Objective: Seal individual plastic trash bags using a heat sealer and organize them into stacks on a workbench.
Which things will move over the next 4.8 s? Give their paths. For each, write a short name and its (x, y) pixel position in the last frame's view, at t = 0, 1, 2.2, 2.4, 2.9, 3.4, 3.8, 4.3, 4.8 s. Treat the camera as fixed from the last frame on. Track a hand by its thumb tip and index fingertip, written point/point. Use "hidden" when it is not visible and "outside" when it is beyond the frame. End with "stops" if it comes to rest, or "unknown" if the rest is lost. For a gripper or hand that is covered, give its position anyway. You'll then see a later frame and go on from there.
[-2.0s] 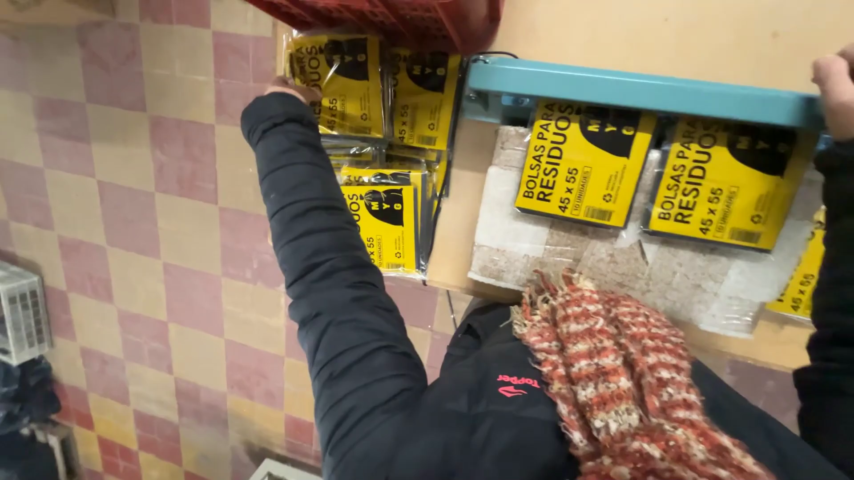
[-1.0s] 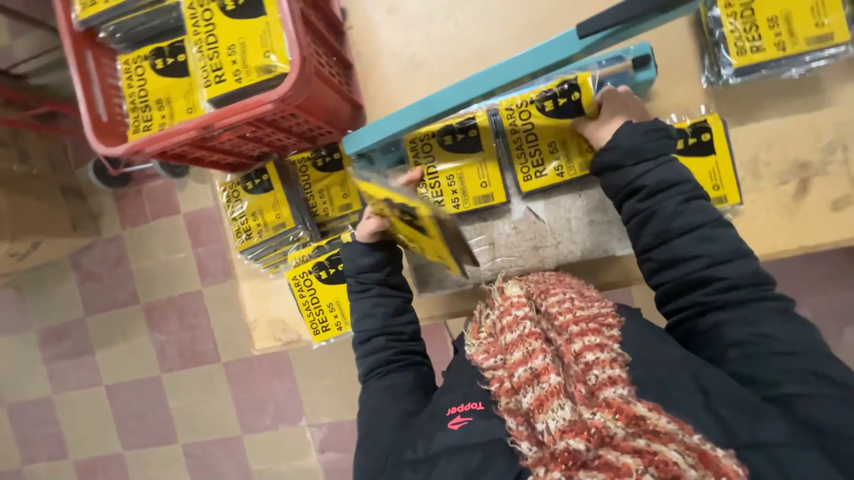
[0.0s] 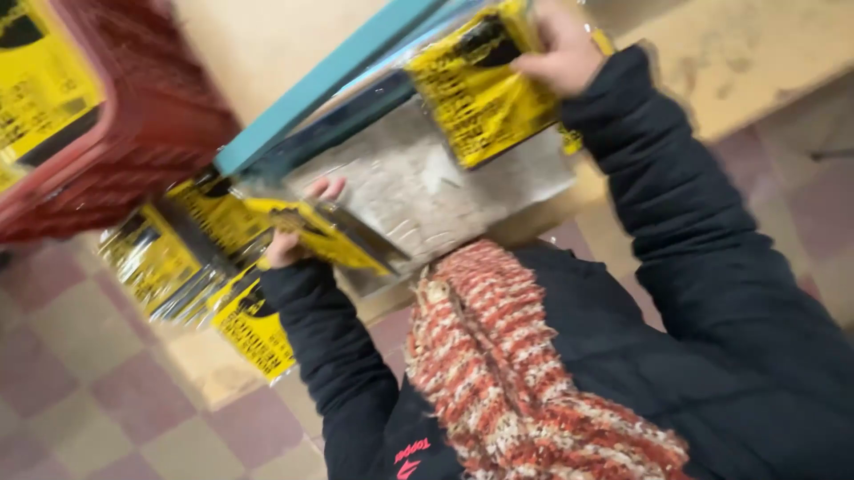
teal heat sealer arm: (360, 53) (360, 53) (360, 53) (360, 53) (360, 53) (371, 69) (395, 83) (399, 88) (411, 71)
yellow trash bag pack: (483, 83) (568, 97) stops
yellow trash bag pack: (324, 233) (411, 189) (353, 154) (354, 152) (354, 149) (366, 172) stops
yellow trash bag pack: (334, 232) (414, 181) (455, 98) (454, 100) (447, 97) (458, 125) stops
left hand: (297, 237)/(329, 184) (368, 193)/(366, 176) (300, 145)/(291, 162) (302, 144)/(294, 161) (300, 142)/(293, 158) (243, 252)/(252, 280) (193, 328)/(201, 343) (165, 269)/(147, 301) (157, 301)/(148, 313)
right hand: (514, 67)/(515, 39) (436, 151)/(424, 146) (486, 27)/(503, 20) (481, 30)/(501, 26) (482, 32)/(503, 29) outside (469, 5)/(491, 7) outside/(495, 3) outside

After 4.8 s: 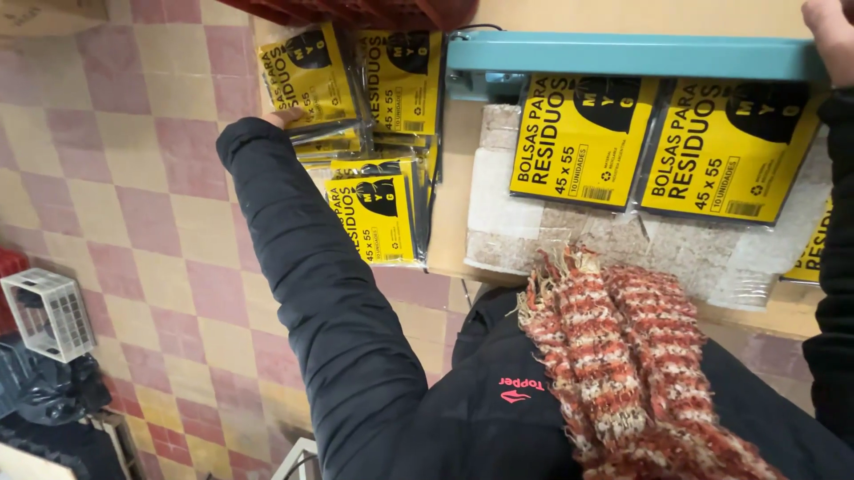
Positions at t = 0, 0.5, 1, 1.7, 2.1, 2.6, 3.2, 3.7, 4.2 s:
teal heat sealer arm: (660, 56) (663, 65) (781, 37) outside stops
yellow trash bag pack: (582, 140) (582, 140) (582, 140) (582, 140) (623, 113) outside hidden hidden hidden
yellow trash bag pack: (727, 149) (727, 149) (727, 149) (738, 122) (617, 101) outside outside stops
yellow trash bag pack: (307, 77) (294, 131) (524, 223) (542, 193) (535, 189) (527, 173) (579, 173) (604, 182) (610, 164)
yellow trash bag pack: (311, 85) (303, 133) (526, 214) (542, 197) (529, 194) (516, 176) (583, 166) (611, 178) (611, 146)
left hand: (266, 126)/(247, 131) (282, 171)/(271, 143) (465, 222)/(485, 196) (497, 194)/(517, 175) (491, 182)/(515, 155) (489, 174)/(508, 147) (541, 182)/(539, 152) (514, 143)/(524, 133) (557, 129)/(551, 121)
right hand: (815, 14)/(800, 20) (770, 1)/(788, 22) (834, 49)/(819, 67) (760, 117)/(768, 83) (626, 109)/(643, 94) outside (640, 182)/(646, 158) (712, 164)/(698, 165) (718, 102)/(707, 98)

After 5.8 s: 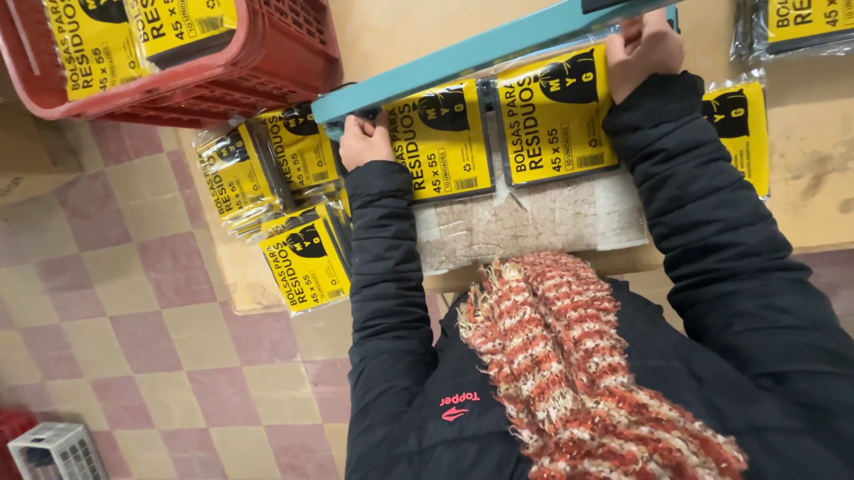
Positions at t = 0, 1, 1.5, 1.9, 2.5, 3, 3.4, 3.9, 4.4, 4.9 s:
teal heat sealer arm: (507, 43) (509, 67) (509, 72) (496, 76) (464, 82) (522, 29) stops
yellow trash bag pack: (438, 141) (450, 151) (450, 151) (450, 151) (450, 151) (450, 151) (450, 151) (450, 151) (485, 140) hidden
yellow trash bag pack: (558, 116) (545, 145) (545, 145) (545, 145) (545, 145) (545, 145) (568, 105) (544, 115) (488, 131) (716, 117)
yellow trash bag pack: (233, 171) (233, 171) (233, 171) (229, 181) (218, 188) (367, 243) (472, 241) (431, 207) (427, 209) (436, 196)
yellow trash bag pack: hidden hidden hidden hidden (233, 189) (379, 231) (480, 229) (437, 198) (428, 205) (437, 191)
left hand: (384, 112)/(370, 135) (278, 206)/(279, 227) (221, 224)/(218, 244) (224, 201)/(213, 205) (210, 206)/(193, 198) (334, 257)/(332, 235) (417, 247)/(428, 229) (397, 218)/(404, 192) (391, 216)/(395, 189) (404, 221)/(399, 184)

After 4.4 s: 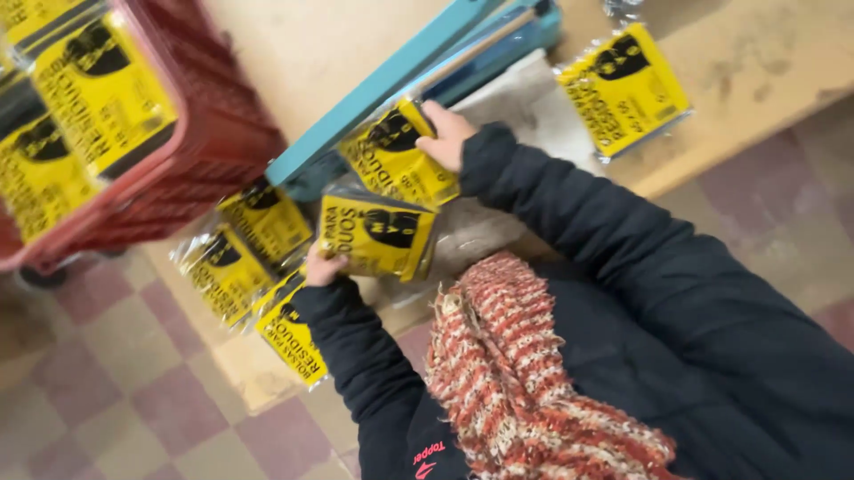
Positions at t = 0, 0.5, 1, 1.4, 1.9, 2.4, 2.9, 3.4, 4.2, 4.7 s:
teal heat sealer arm: (400, 67) (400, 67) (400, 67) (400, 67) (400, 67) (400, 67) (400, 67) (400, 67) (400, 67) (363, 77)
yellow trash bag pack: (400, 152) (586, 84) (590, 91) stops
yellow trash bag pack: (376, 237) (368, 222) (424, 223) (432, 255) (410, 221) (386, 142) (379, 157) (374, 165) (359, 167) (359, 177)
yellow trash bag pack: (380, 233) (375, 218) (425, 215) (435, 247) (458, 183) (475, 135) (471, 112) (464, 115) (456, 119) (450, 122)
left hand: (349, 253)/(346, 228) (351, 253)/(339, 221) (399, 232)/(384, 209) (358, 245)/(367, 225) (354, 216)/(356, 219) (333, 155)/(332, 159) (330, 152)/(327, 154) (322, 160)/(321, 167) (421, 170)/(376, 129) (487, 182)/(469, 127)
right hand: (435, 127)/(442, 107) (585, 92)/(601, 48) (453, 201)/(443, 184) (475, 186)/(468, 192) (488, 130)/(494, 136) (495, 67)/(491, 55) (495, 29)/(495, 14) (485, 36)/(485, 22) (451, 155)/(434, 100) (381, 18)/outside

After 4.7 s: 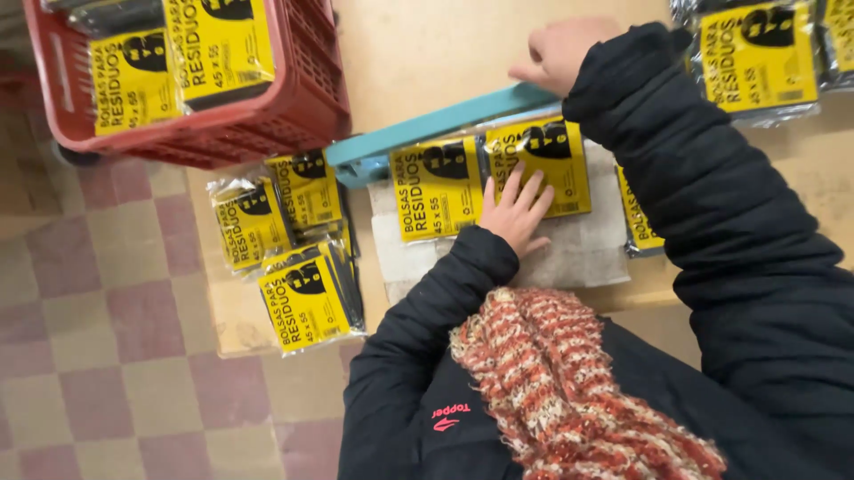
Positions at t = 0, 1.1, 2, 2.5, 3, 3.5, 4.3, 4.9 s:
teal heat sealer arm: (474, 113) (451, 138) (468, 131) (486, 131) (489, 114) stops
yellow trash bag pack: (438, 187) (438, 187) (438, 187) (438, 187) (447, 202) (458, 199) (625, 189) hidden
yellow trash bag pack: (538, 168) (538, 168) (538, 168) (538, 168) (528, 166) (571, 204) (617, 196) hidden
left hand: (546, 240)/(549, 187) (408, 222)/(411, 231) (435, 196)/(390, 185) (439, 196)/(402, 180) (427, 196)/(410, 192) (431, 209)/(414, 196) (571, 181)/(558, 152) (572, 262)/(581, 257)
right hand: (514, 73)/(537, 52) (507, 110)/(529, 74) (525, 111)/(550, 79) (565, 71)/(566, 64) (533, 153)/(567, 128) (585, 173)/(585, 141) (617, 150)/(640, 116) (583, 214)/(576, 193)

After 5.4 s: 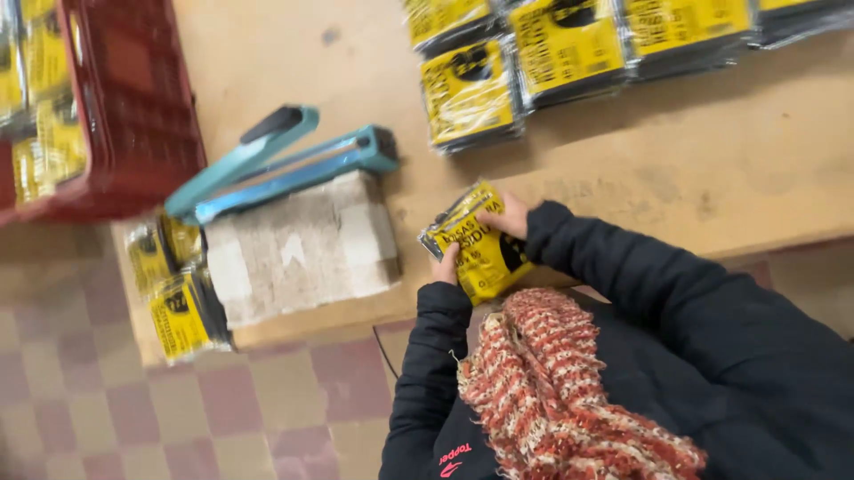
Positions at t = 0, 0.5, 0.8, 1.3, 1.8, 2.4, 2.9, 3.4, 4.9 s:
stack of yellow trash bag packs: (478, 243) (560, 231) (711, 172) outside outside outside outside hidden hidden
yellow trash bag pack: (179, 319) (179, 319) (179, 319) (179, 319) (179, 319) (179, 319) (179, 319) (179, 319) (195, 283)
left hand: (453, 245)/(451, 232) (538, 239)/(545, 222) (672, 177)/(672, 157) outside outside outside outside (571, 174)/(582, 185) (198, 260)/(200, 259)
right hand: (477, 219)/(478, 202) (568, 233)/(570, 215) (722, 161)/(724, 142) outside outside outside outside (618, 111)/(609, 105) (237, 226)/(241, 226)

